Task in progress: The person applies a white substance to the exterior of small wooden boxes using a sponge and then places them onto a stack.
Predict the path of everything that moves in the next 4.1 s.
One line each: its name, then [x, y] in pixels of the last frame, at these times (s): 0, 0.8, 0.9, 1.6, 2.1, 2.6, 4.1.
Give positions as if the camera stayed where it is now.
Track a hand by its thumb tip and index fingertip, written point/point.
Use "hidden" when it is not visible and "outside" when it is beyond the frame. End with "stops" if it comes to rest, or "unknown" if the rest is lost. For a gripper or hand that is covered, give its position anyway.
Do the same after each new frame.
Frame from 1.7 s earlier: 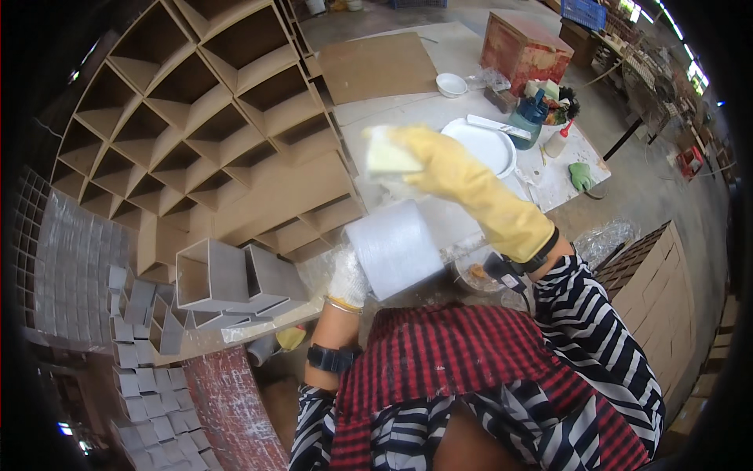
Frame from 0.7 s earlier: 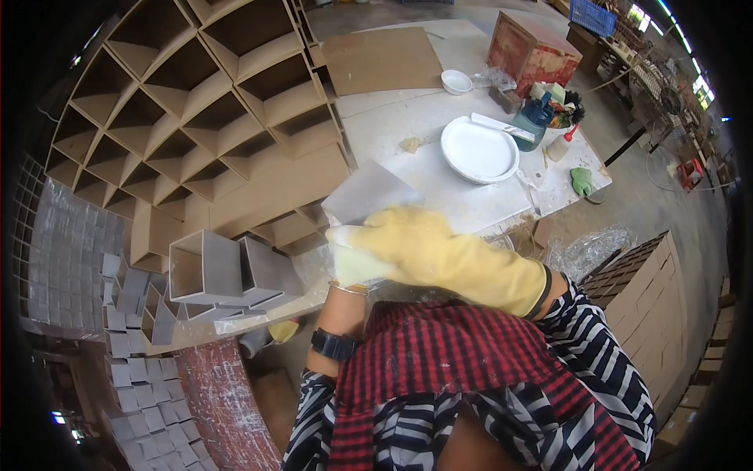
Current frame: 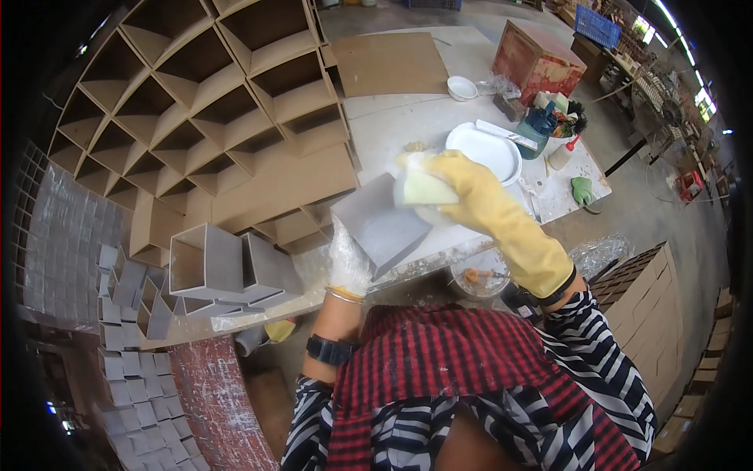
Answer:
pale yellow sponge: [424, 186] [385, 179] [382, 202] [399, 219] [437, 168] [389, 202] [394, 189]
small white-coated wooden box: [381, 224] [400, 239] [400, 244] [395, 253] [383, 239] [378, 239] [397, 239]
left hand: [338, 206]/[367, 196] [351, 211]/[375, 205] [364, 220]/[378, 209] [340, 217]/[372, 211] [343, 226]/[363, 218] [344, 215]/[371, 198] [347, 217]/[373, 210]
right hand: [433, 207]/[412, 170] [391, 200]/[366, 160] [390, 215]/[360, 179] [408, 230]/[372, 201] [434, 183]/[430, 129] [403, 221]/[379, 177] [402, 206]/[382, 166]

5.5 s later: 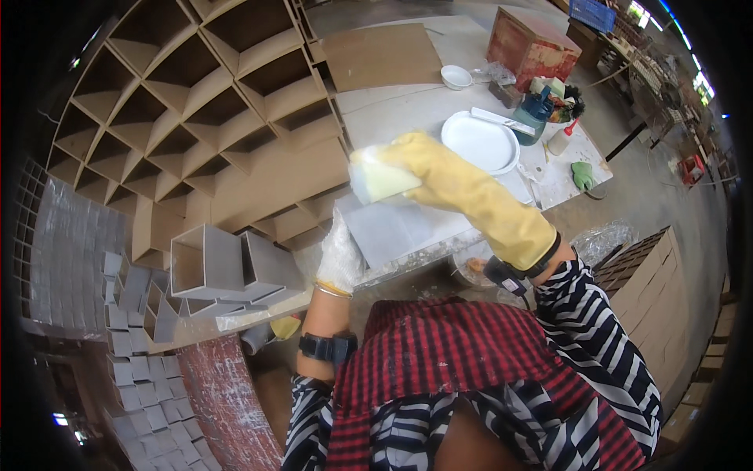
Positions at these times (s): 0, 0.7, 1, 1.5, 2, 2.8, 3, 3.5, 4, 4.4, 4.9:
pale yellow sponge: [381, 178] [398, 132] [410, 142] [342, 188] [368, 248] [307, 348] [267, 349] [233, 342] [231, 336] stops
small white-coated wooden box: [386, 227] [384, 239] [364, 235] [365, 255] [319, 302] [155, 408] [134, 393] [112, 397] [121, 396] stops
left hand: [331, 202]/[364, 195] [358, 238]/[365, 223] [340, 257]/[351, 235] [359, 288]/[362, 261] [276, 310]/[288, 291] [141, 424]/[137, 407] [121, 403]/[120, 389] [95, 390]/[101, 385] [105, 387]/[110, 384] [113, 387]/[116, 386] [106, 387]/[109, 387]
right hand: [397, 196]/[372, 170] [415, 161]/[395, 121] [407, 168]/[399, 117] [371, 197]/[336, 157] [370, 294]/[360, 215] [311, 361]/[299, 330] [271, 357]/[259, 331] [238, 346]/[223, 329] [238, 342]/[224, 324] stops

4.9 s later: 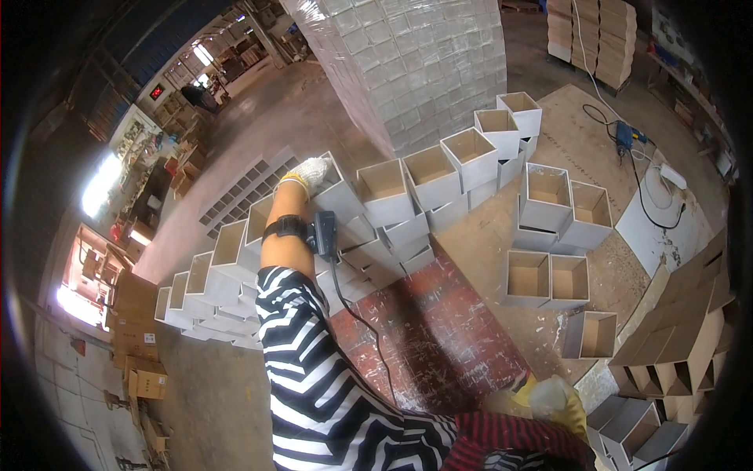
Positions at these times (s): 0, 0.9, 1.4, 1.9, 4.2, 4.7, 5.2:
pale yellow sponge: [548, 398] [553, 405] [570, 448] outside hidden hidden hidden
left hand: [330, 165]/[328, 166] [484, 309]/[479, 287] [574, 345]/[576, 327] [636, 453]/[654, 437] unknown
right hand: [546, 408]/[557, 379] [553, 423]/[569, 389] [560, 457]/[584, 438] outside unknown

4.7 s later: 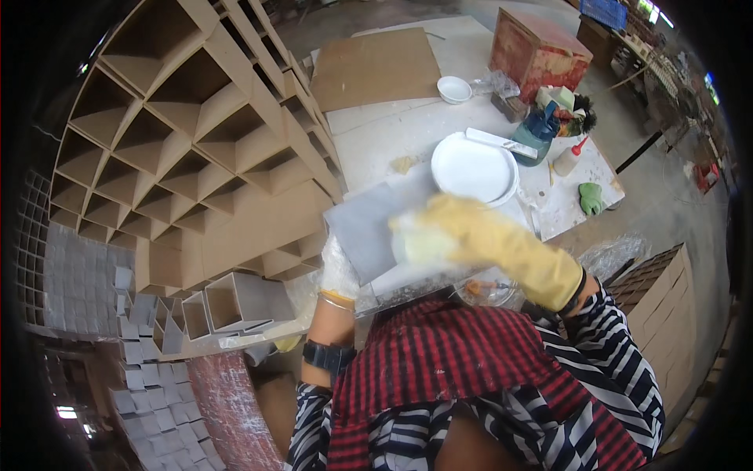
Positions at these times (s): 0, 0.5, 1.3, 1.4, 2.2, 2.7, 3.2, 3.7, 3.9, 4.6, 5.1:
pale yellow sponge: [421, 244] [365, 232] [408, 162] [402, 182] [418, 202] [423, 211] [401, 221] [376, 222] [376, 212] [399, 176] [409, 196]
small white-coated wooden box: [367, 233] [379, 248] [397, 241] [393, 243] [375, 207] [378, 205] [384, 233] [396, 252] [399, 251] [391, 244] [400, 247]
left hand: [379, 228]/[383, 212] [387, 224]/[390, 218] [367, 235]/[382, 225] [363, 230]/[381, 220] [345, 198]/[368, 187] [355, 204]/[370, 192] [353, 204]/[383, 200] [367, 214]/[391, 210] [359, 210]/[382, 208] [368, 226]/[383, 214] [376, 231]/[391, 219]
right hand: [427, 242]/[396, 215] [388, 238]/[355, 220] [404, 183]/[395, 143] [404, 196]/[393, 158] [424, 224]/[409, 198] [423, 226]/[413, 200] [421, 217]/[384, 187] [401, 225]/[367, 198] [384, 212]/[356, 178] [415, 193]/[390, 156] [412, 207]/[402, 159]

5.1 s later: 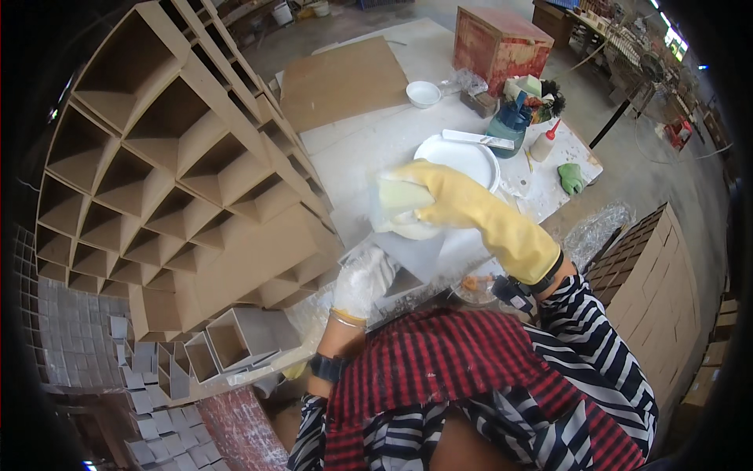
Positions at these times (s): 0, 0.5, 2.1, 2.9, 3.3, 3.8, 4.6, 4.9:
pale yellow sponge: [400, 205] [405, 204] [429, 183] [385, 176] [371, 171] [383, 259] [420, 211] [393, 215]
small white-coated wooden box: [398, 257] [380, 236] [371, 232] [394, 250] [403, 252] [386, 261] [381, 240] [376, 223]
left hand: [371, 245]/[384, 231] [350, 225]/[367, 206] [326, 222]/[353, 205] [350, 227]/[378, 218] [364, 227]/[386, 221] [354, 231]/[373, 223] [367, 230]/[379, 215] [356, 216]/[374, 200]
right hand: [405, 216]/[387, 170] [411, 218]/[402, 177] [433, 212]/[418, 175] [394, 207]/[371, 171] [383, 194]/[358, 165] [400, 245]/[367, 225] [426, 219]/[406, 178] [405, 227]/[391, 190]

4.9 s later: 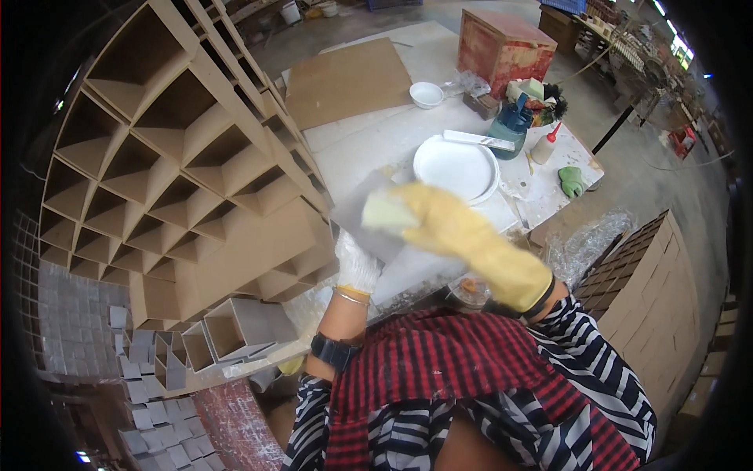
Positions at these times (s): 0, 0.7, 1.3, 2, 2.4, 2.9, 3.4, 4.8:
pale yellow sponge: [387, 212] [398, 196] [381, 204] [342, 193] [350, 223] [369, 248] [292, 453] [225, 417]
small white-coated wooden box: [372, 221] [371, 225] [389, 249] [385, 265] [367, 287] [354, 345] [289, 424] [140, 445]
left hand: [352, 214]/[371, 199] [339, 215]/[360, 199] [343, 221]/[363, 212] [348, 245]/[367, 238] [337, 265]/[356, 253] [342, 356]/[340, 332] [321, 443]/[311, 422] [135, 440]/[129, 435]
right hand: [399, 224]/[386, 188] [406, 216]/[389, 183] [393, 210]/[368, 178] [355, 201]/[325, 173] [367, 250]/[329, 222] [390, 267]/[361, 226] [306, 433]/[249, 450] [231, 422]/[214, 412]

